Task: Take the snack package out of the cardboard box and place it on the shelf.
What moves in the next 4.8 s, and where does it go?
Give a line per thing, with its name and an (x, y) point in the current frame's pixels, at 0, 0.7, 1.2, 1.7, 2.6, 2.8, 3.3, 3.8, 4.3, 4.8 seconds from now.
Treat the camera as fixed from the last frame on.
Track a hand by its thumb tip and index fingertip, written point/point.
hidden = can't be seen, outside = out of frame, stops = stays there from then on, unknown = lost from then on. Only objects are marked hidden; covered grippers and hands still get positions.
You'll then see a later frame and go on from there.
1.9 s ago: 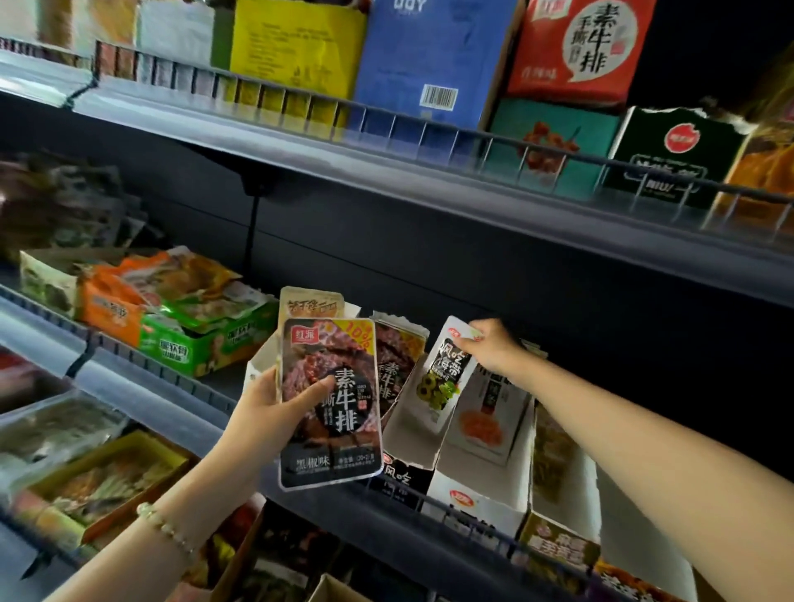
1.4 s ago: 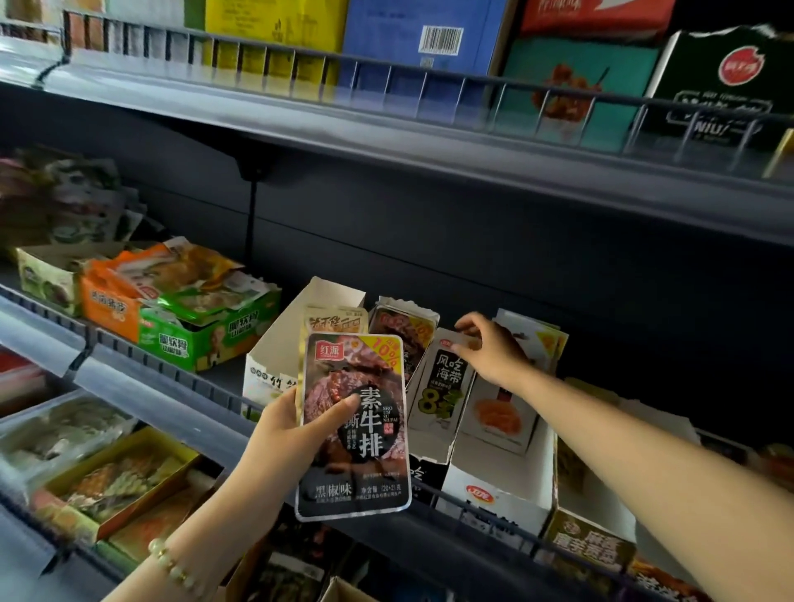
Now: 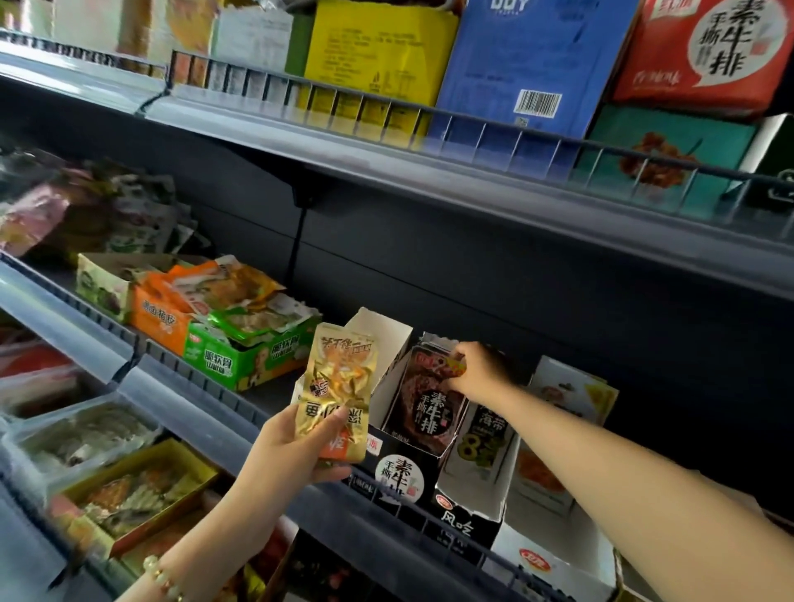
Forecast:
gold fish snack packet: (337, 392) (452, 441) outside outside outside outside outside outside outside outside
left hand: (346, 410)/(344, 407) (497, 460)/(488, 465) outside outside outside outside outside outside outside outside
right hand: (437, 379)/(447, 359) (497, 462)/(486, 458) outside outside outside outside outside outside outside outside

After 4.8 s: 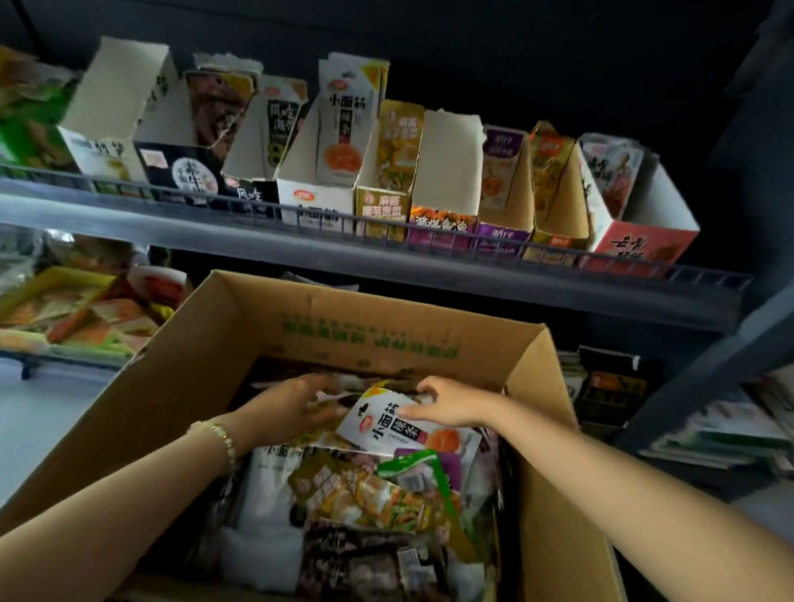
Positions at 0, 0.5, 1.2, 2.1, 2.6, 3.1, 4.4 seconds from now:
pair of white spicy gluten packets: (407, 428) (400, 419) (362, 363) (369, 344) (375, 332) (382, 133) (347, 134)
left hand: (351, 413)/(344, 388) (314, 386)/(317, 380) (291, 291)/(308, 306) (375, 377)/(365, 331) (348, 337)/(353, 319) (283, 167)/(286, 157) (305, 169)/(291, 170)
right hand: (392, 408)/(413, 384) (393, 424)/(412, 409) (385, 342)/(365, 340) (378, 323)/(396, 298) (372, 344)/(371, 328) (377, 146)/(386, 134) (362, 103)/(369, 74)

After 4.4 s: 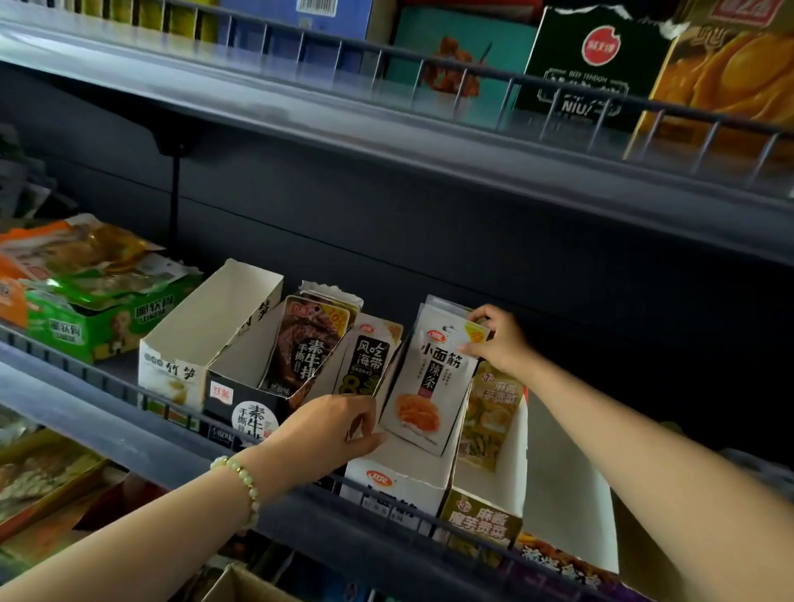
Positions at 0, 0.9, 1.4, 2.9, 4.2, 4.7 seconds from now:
left hand: (388, 433)/(369, 430) outside/(256, 592) outside outside outside outside
right hand: (457, 354)/(469, 328) outside outside outside outside outside

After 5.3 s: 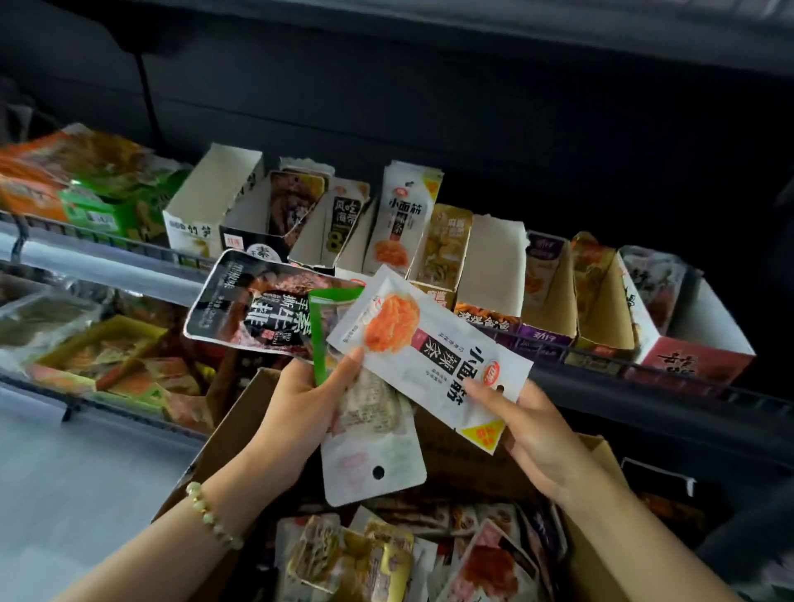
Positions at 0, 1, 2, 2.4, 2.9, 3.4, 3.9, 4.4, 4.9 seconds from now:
white spicy gluten packet: (431, 357) (398, 218) (396, 229) stops
green bamboo shoot packet: (362, 403) (300, 242) (348, 273) (454, 266) (420, 274) (413, 291) (368, 289) (326, 267) (287, 258)
purple and white squid packet: hidden (340, 205) (386, 222) (418, 214) (351, 268) (332, 281) (326, 268) (214, 236) (111, 216)
dark vegetarian steak packet: (263, 305) (208, 152) (243, 175) (326, 226) (356, 358) (344, 361) (360, 352) (290, 316) (201, 286)
left hand: (364, 348)/(371, 372) (299, 201)/(289, 224) (337, 212)/(342, 258) (328, 231)/(343, 245) (384, 265)/(405, 278) (333, 264)/(355, 279) (333, 246)/(369, 260) (276, 229)/(288, 227) (184, 219)/(205, 218)
right hand: (471, 383)/(462, 357) (410, 195)/(415, 183) (326, 271)/(369, 243) (446, 270)/(463, 240) (435, 264)/(442, 251) (446, 270)/(456, 247) (374, 294)/(370, 267) (354, 302)/(350, 296) (288, 257)/(305, 244)

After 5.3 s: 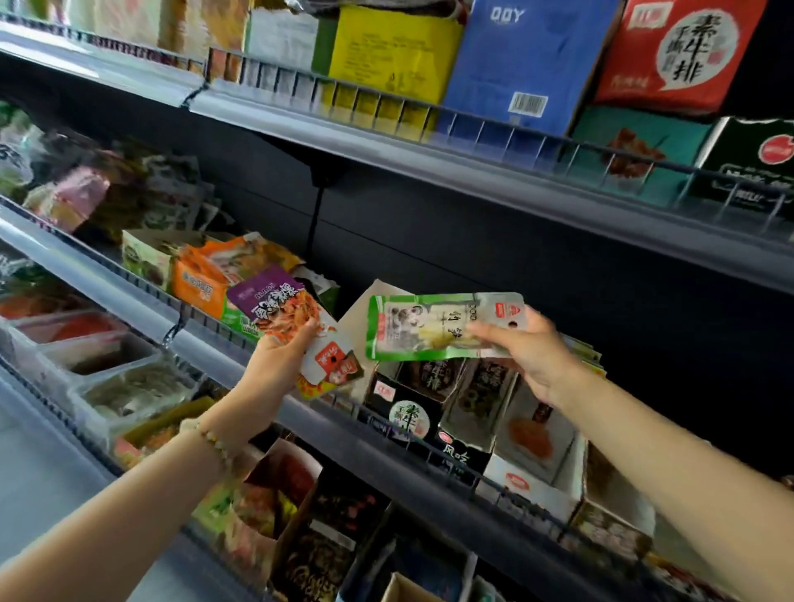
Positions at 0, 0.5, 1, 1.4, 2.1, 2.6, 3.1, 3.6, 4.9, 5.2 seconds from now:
green bamboo shoot packet: (444, 326) (400, 306) (394, 323) (382, 320) (387, 308) stops
purple and white squid packet: (295, 329) (319, 313) (321, 326) (310, 307) (571, 420) outside outside (637, 413) (663, 471) (662, 470)
dark vegetarian steak packet: (310, 382) (319, 364) (322, 374) (322, 364) (499, 414) (784, 575) (749, 541) (407, 384) (592, 437) (599, 447)
left hand: (316, 318)/(329, 335) (327, 300)/(332, 325) (328, 314)/(332, 335) (320, 295)/(327, 310) (550, 363)/(522, 393) outside/(783, 548) (789, 553)/(760, 532) (433, 386)/(415, 378) (626, 439)/(591, 429) (629, 432)/(591, 430)
right hand: (463, 328)/(478, 310) (412, 282)/(417, 276) (393, 292)/(400, 286) (376, 278)/(382, 275) (592, 446)/(580, 444) outside outside (650, 418)/(661, 408) (662, 435)/(673, 433) (668, 428)/(681, 422)

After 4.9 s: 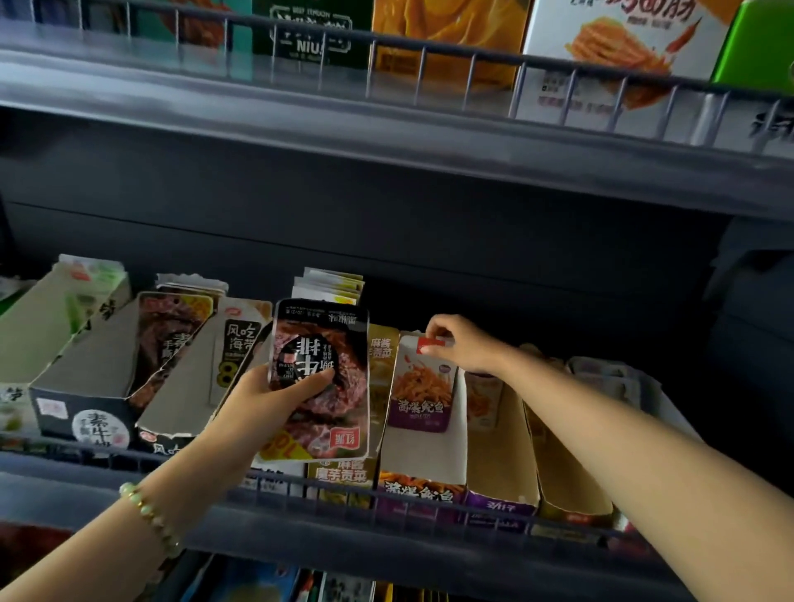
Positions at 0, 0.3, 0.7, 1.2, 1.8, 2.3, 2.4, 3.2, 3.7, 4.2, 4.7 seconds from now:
dark vegetarian steak packet: (318, 380) (329, 388) (335, 374) (246, 280) (146, 348) (156, 343) (147, 343) (155, 340) stops
left hand: (335, 372)/(321, 371) (336, 364)/(325, 372) (311, 357)/(316, 346) (90, 366)/(102, 350) (110, 385)/(99, 402) (114, 385)/(106, 399) (107, 387)/(113, 382) outside outside outside outside
right hand: (419, 349)/(427, 344) (424, 340)/(433, 331) (337, 402)/(351, 375) (254, 269)/(265, 266) (133, 341)/(142, 331) (170, 322)/(169, 279) (160, 313)/(164, 266) outside outside outside outside

